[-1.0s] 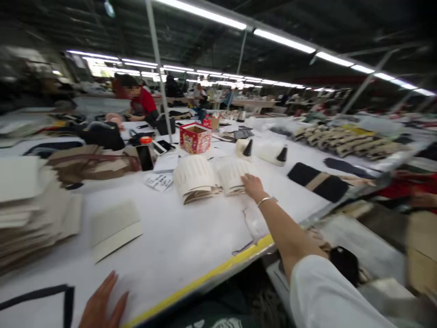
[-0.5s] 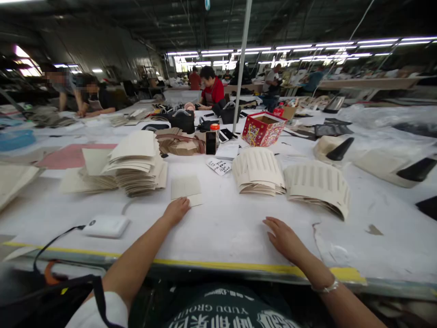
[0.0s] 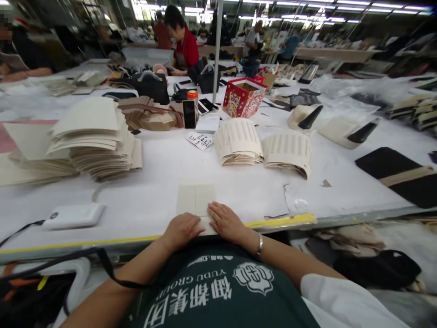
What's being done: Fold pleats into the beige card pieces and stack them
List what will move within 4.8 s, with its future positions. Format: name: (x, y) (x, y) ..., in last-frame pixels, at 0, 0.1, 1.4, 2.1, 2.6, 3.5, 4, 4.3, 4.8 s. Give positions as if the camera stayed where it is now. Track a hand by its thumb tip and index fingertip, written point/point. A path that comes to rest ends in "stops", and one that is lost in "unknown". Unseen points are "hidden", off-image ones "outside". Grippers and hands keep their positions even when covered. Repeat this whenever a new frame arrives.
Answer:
thin backing strip: hidden hidden (232, 240) (244, 184) stops
thin backing strip: hidden hidden hidden hidden hidden (208, 185) (208, 185) (204, 187) (206, 197)
left hand: (202, 228)/(201, 222) (204, 208)/(203, 196) (209, 212)/(209, 194) (211, 212)/(213, 197) (209, 212)/(211, 198) (204, 184)/(208, 178) (201, 203)/(202, 190) (202, 207)/(204, 192) (203, 206)/(203, 189)
right hand: (211, 223)/(205, 211) (212, 222)/(206, 211) (238, 235)/(233, 233) (216, 209)/(214, 207) (243, 201)/(241, 200) (209, 186)/(209, 188) (212, 185)/(211, 187) (207, 188)/(205, 185) (210, 207)/(208, 208)

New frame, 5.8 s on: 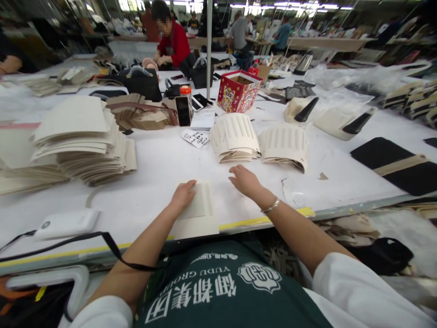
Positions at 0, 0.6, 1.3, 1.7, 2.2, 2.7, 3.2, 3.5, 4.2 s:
thin backing strip: (227, 207) (244, 183) (244, 183) (244, 183) (244, 183) hidden hidden hidden hidden
thin backing strip: hidden (201, 182) (195, 186) (194, 189) (199, 243) (246, 182) hidden hidden hidden
left hand: (193, 191)/(196, 182) (198, 186)/(201, 177) (196, 207)/(196, 190) (194, 212)/(196, 190) (193, 214)/(202, 196) (194, 214)/(201, 194) (193, 215)/(201, 196) (193, 212)/(196, 191) (189, 189)/(194, 181)
right hand: (231, 177)/(230, 174) (205, 185)/(204, 187) (198, 186)/(196, 184) (199, 194)/(197, 193) (198, 259)/(196, 265) (221, 193)/(217, 189) (200, 215)/(200, 215) (203, 239)/(204, 238) (196, 189)/(196, 192)

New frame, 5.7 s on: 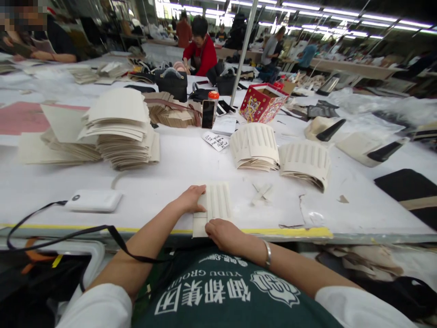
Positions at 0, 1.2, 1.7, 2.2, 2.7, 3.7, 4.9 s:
thin backing strip: hidden (205, 182) (206, 180) (206, 185) (200, 191) (229, 215) hidden
left hand: (203, 209)/(208, 189) (199, 188)/(205, 179) (203, 186)/(207, 176) (200, 203)/(201, 190) (201, 208)/(201, 190) (198, 205)/(204, 187) (198, 193)/(203, 185)
right hand: (210, 226)/(209, 228) (207, 185)/(207, 189) (207, 187)/(207, 191) (209, 186)/(209, 190) (205, 193)/(204, 193) (237, 207)/(232, 204) (201, 188)/(203, 193)

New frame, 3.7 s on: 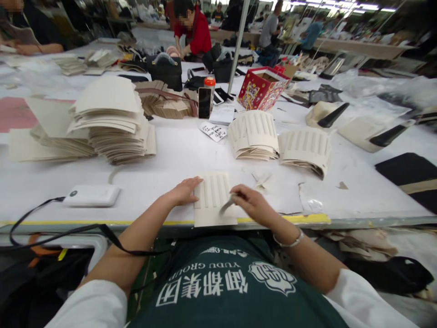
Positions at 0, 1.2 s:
left hand: (196, 196)/(202, 179) (196, 185)/(201, 177)
right hand: (234, 197)/(230, 195) (199, 180)/(201, 184)

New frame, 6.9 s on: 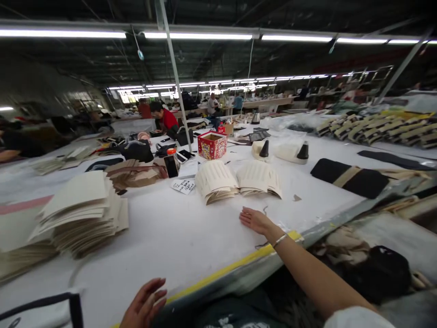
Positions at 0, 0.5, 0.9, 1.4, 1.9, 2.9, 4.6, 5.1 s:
white handwritten note: (183, 186) (183, 186) (183, 185) (184, 187) (175, 189) (144, 207) (145, 183) (145, 183)
left hand: (159, 281)/(163, 273) (190, 204)/(188, 196) (190, 195)/(185, 190) (178, 181)/(172, 180) (173, 192)/(174, 202) (146, 201)/(136, 197) (165, 184)/(158, 178) (199, 180)/(195, 184)
right hand: (242, 209)/(241, 210) (237, 190)/(235, 194) (234, 189)/(233, 191) (231, 192)/(232, 194) (232, 195)/(232, 195) (234, 199)/(235, 197) unknown

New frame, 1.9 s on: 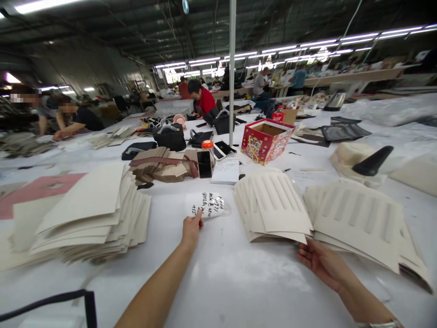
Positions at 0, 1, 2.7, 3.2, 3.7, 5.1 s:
white handwritten note: (208, 206) (166, 215) (170, 183) stops
stack of pleated beige cards: (272, 207) (272, 207) (272, 207) (272, 210) (273, 207) (281, 212)
left hand: (203, 209)/(204, 224) (170, 207)/(160, 198) (195, 191)/(187, 180) (245, 198)/(235, 197) (250, 197)/(248, 204) (257, 198)/(252, 202)

